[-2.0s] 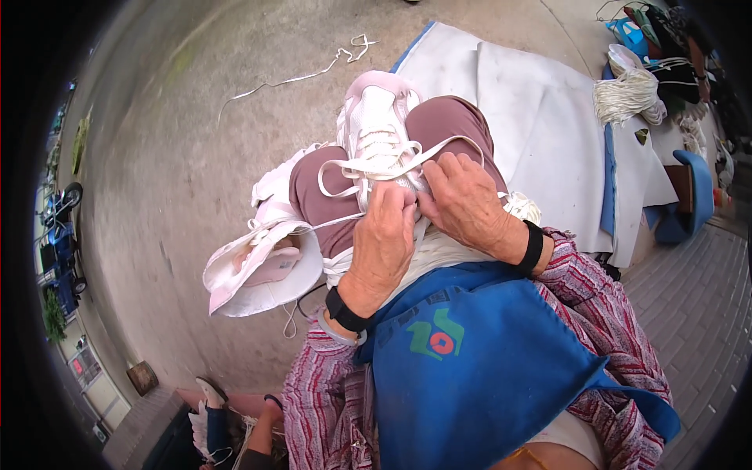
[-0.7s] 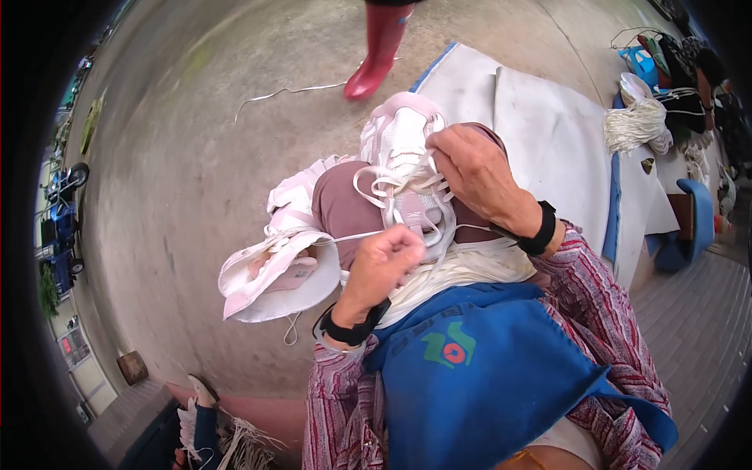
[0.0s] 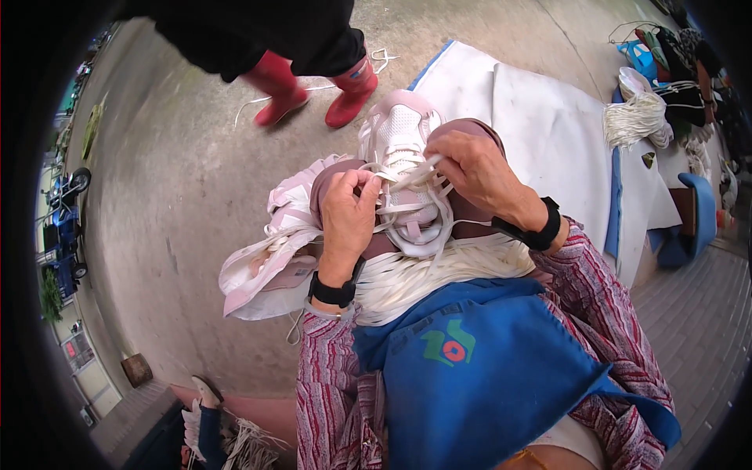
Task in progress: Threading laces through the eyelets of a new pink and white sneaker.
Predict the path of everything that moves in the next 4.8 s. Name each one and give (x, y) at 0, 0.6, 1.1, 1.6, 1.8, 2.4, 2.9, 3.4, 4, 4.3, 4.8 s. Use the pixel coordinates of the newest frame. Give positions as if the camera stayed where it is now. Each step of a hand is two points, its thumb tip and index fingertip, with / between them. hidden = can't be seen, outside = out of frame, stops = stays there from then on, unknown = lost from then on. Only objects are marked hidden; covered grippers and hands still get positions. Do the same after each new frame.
left hand: (376, 183)/(370, 178) (391, 151)/(390, 145) (384, 172)/(375, 164) (379, 147)/(387, 154) (374, 152)/(379, 161) (380, 154)/(376, 153) (383, 145)/(377, 138) (392, 223)/(379, 215) (378, 162)/(379, 171) (346, 156)/(344, 155) (418, 233)/(415, 227)
right hand: (435, 162)/(430, 153) (413, 181)/(417, 172) (419, 136)/(420, 133) (421, 138)/(416, 133) (421, 148)/(416, 149) (443, 171)/(432, 155) (436, 164)/(437, 162) (419, 217)/(421, 203) (411, 132)/(410, 132) (463, 151)/(461, 145) (454, 204)/(451, 192)

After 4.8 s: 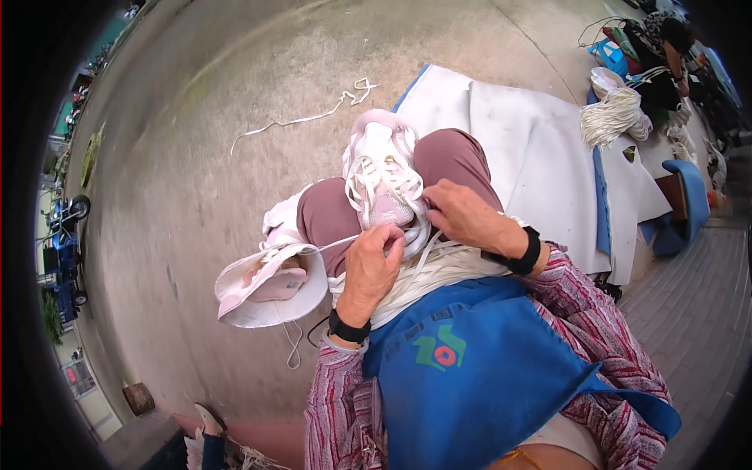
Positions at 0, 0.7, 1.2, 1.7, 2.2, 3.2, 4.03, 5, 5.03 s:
pink and white sneaker upper: (384, 179) (396, 175) (397, 186) (354, 192) (380, 186) hidden hidden hidden hidden
pink and white sneaker upper: hidden (278, 277) (273, 272) (267, 253) (276, 258) (385, 181) (390, 165) (382, 180) (381, 179)
stack of sneaker uppers: (274, 276) (274, 276) (267, 269) (255, 271) (246, 283) (274, 277) stops
left hand: (400, 240)/(397, 235) (333, 293)/(330, 298) (298, 295)/(289, 294) (280, 295)/(269, 287) (309, 307)/(302, 304) (360, 229)/(356, 216) (380, 216)/(353, 179) (353, 219)/(336, 200) (352, 220)/(336, 201)
right hand: (433, 210)/(429, 200) (429, 194)/(425, 167) (414, 215)/(399, 197) (323, 214)/(311, 215) (300, 298)/(278, 282) (414, 202)/(417, 165) (416, 189)/(404, 154) (405, 174)/(409, 170) (406, 172)/(409, 172)

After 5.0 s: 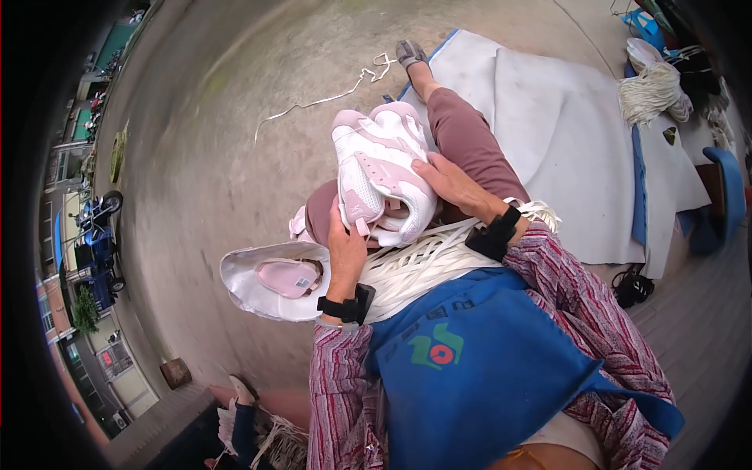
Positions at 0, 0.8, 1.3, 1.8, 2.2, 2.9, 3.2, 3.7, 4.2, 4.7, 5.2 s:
pink and white sneaker upper: (384, 170) (378, 157) (373, 160) (379, 168) (382, 169) (386, 174) stops
flat white shoelace: hidden hidden hidden hidden hidden hidden hidden (441, 227) (377, 194) (330, 242) (303, 217)
left hand: (358, 213)/(342, 193) (367, 211)/(339, 188) (388, 221)/(356, 190) (402, 231)/(371, 194) (395, 226)/(375, 181) (368, 249)/(348, 216) (362, 280)/(360, 271) (397, 271)/(390, 252) (293, 286)/(308, 300) (192, 353)/(202, 363) (189, 333)/(213, 332)
right hand: (409, 163)/(419, 158) (407, 144)/(407, 127) (399, 188)/(398, 144) (415, 190)/(403, 154) (430, 192)/(421, 165) (460, 207)/(462, 203) (464, 234)/(464, 230) (454, 225)/(453, 220) (503, 96)/(498, 87) (623, 53)/(620, 46) (433, 105)/(416, 107)

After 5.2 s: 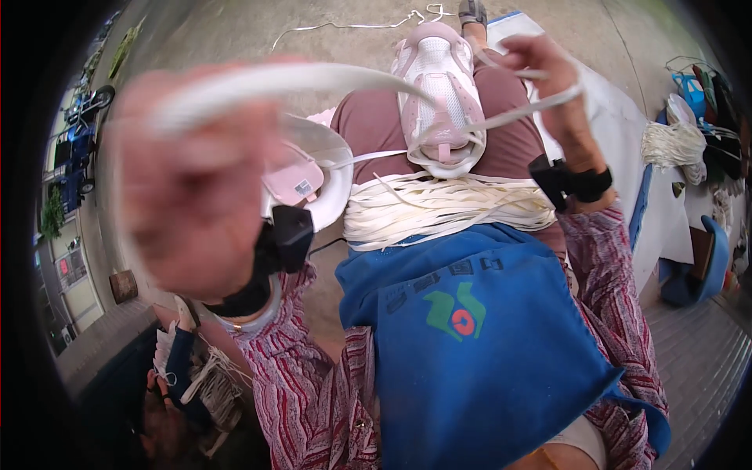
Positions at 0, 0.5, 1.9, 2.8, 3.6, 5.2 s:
flat white shoelace: (376, 79) (445, 134) (457, 166) (464, 147) (463, 153) (459, 147)
left hand: (142, 173)/(186, 184) (334, 215)/(330, 215) (424, 114)/(409, 111) (426, 95)/(412, 96) (433, 106)/(418, 95) (433, 96)/(426, 86)
right hand: (523, 49)/(500, 46) (535, 130)/(531, 128) (451, 122)/(465, 98) (457, 89)/(456, 83) (451, 82)/(453, 84) (460, 86)/(461, 91)

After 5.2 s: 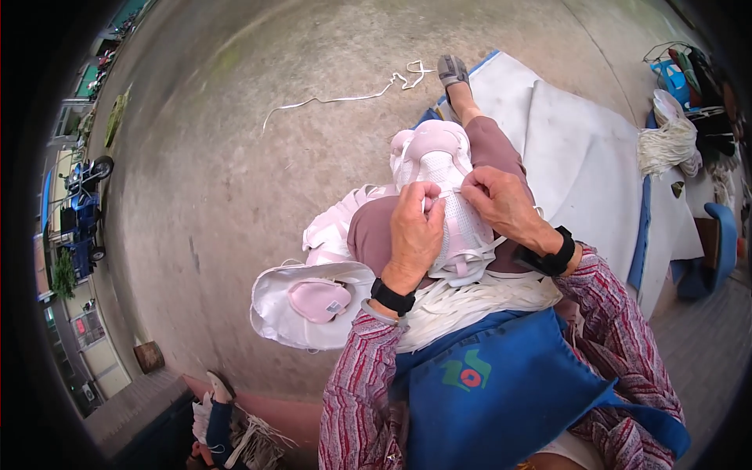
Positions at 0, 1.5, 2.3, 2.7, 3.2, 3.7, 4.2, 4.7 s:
right hand: (466, 190)/(468, 192) (447, 199)/(446, 192) (459, 197)/(459, 190) stops

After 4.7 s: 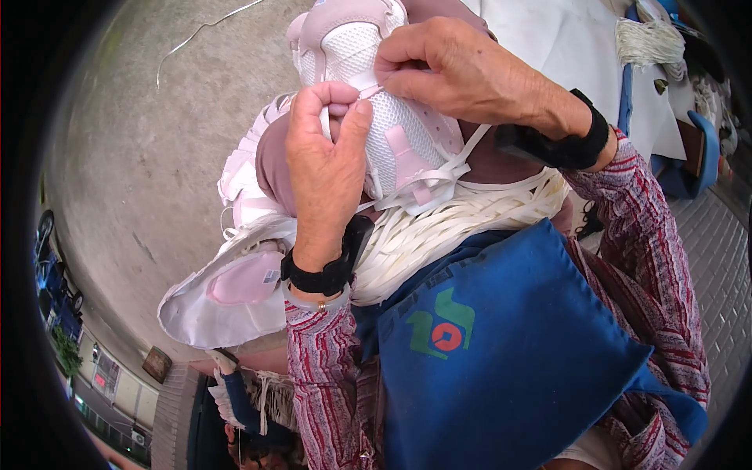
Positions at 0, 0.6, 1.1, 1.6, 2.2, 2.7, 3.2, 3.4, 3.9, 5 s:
pink and white sneaker upper: (378, 96) (370, 102) (376, 102) (380, 101) (392, 113) (397, 122) (388, 113) (380, 103) (364, 88) (358, 95)
flat white shoelace: (442, 173) (435, 177) (432, 170) (432, 171) (430, 173) (450, 156) (458, 141) (459, 96) (338, 135) (384, 192)
left hand: (366, 103)/(353, 98) (367, 113)/(344, 101) (357, 105)/(338, 93) (353, 101)/(340, 95) (352, 100)/(342, 98) (350, 104)/(346, 105) (342, 104)/(339, 111) (348, 108)/(340, 119) (328, 145)/(333, 154) (351, 173)/(365, 155)
right hand: (393, 79)/(395, 75) (381, 90)/(377, 79) (393, 85)/(387, 75) (389, 85)/(388, 74) (430, 106)/(428, 94) (468, 217)/(471, 212) (463, 217)/(468, 210) (458, 174)/(451, 167) (362, 125)/(351, 117) (374, 188)/(375, 193)

